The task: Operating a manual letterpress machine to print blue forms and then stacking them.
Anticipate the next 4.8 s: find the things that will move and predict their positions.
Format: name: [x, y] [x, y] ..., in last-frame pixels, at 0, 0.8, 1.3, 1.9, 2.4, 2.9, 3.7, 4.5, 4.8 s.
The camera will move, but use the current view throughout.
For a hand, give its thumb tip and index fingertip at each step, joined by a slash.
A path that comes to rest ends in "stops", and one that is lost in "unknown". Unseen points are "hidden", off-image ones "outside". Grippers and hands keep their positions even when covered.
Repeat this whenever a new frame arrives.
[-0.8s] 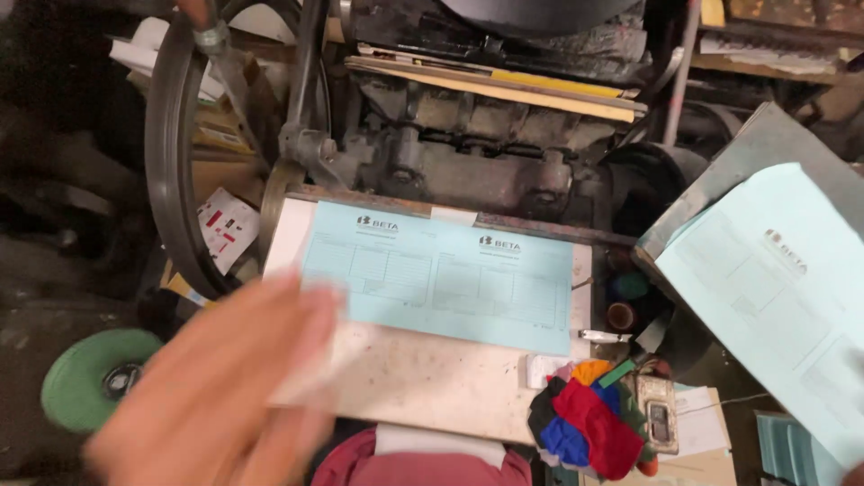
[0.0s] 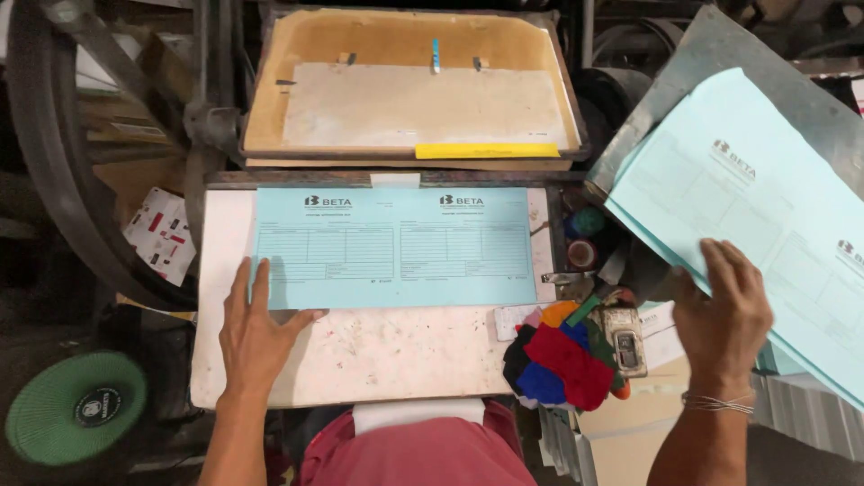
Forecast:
blue paper form: [767, 232] [767, 232] [767, 232] [767, 232] [767, 232] [785, 221] [585, 214] [397, 119] [410, 72]
metal press lever with reddish handle: [88, 34] [88, 34] [88, 34] [88, 34] [88, 34] [88, 34] [88, 34] [48, 64] [35, 166]
left hand: [320, 314]/[264, 262] [330, 310]/[267, 255] [439, 366]/[431, 349] [308, 320]/[302, 333] [328, 316]/[270, 251] [366, 277]/[332, 226] [396, 146]/[386, 143] [123, 45]/[54, 12] [94, 157]/[28, 134]
right hand: [683, 261]/[702, 246] [584, 253]/[580, 239] [452, 367]/[440, 350] [541, 313]/[538, 310] [657, 278]/[708, 235] [675, 272]/[682, 251] [706, 333]/[704, 300] [504, 157]/[489, 137] [591, 253]/[628, 207]

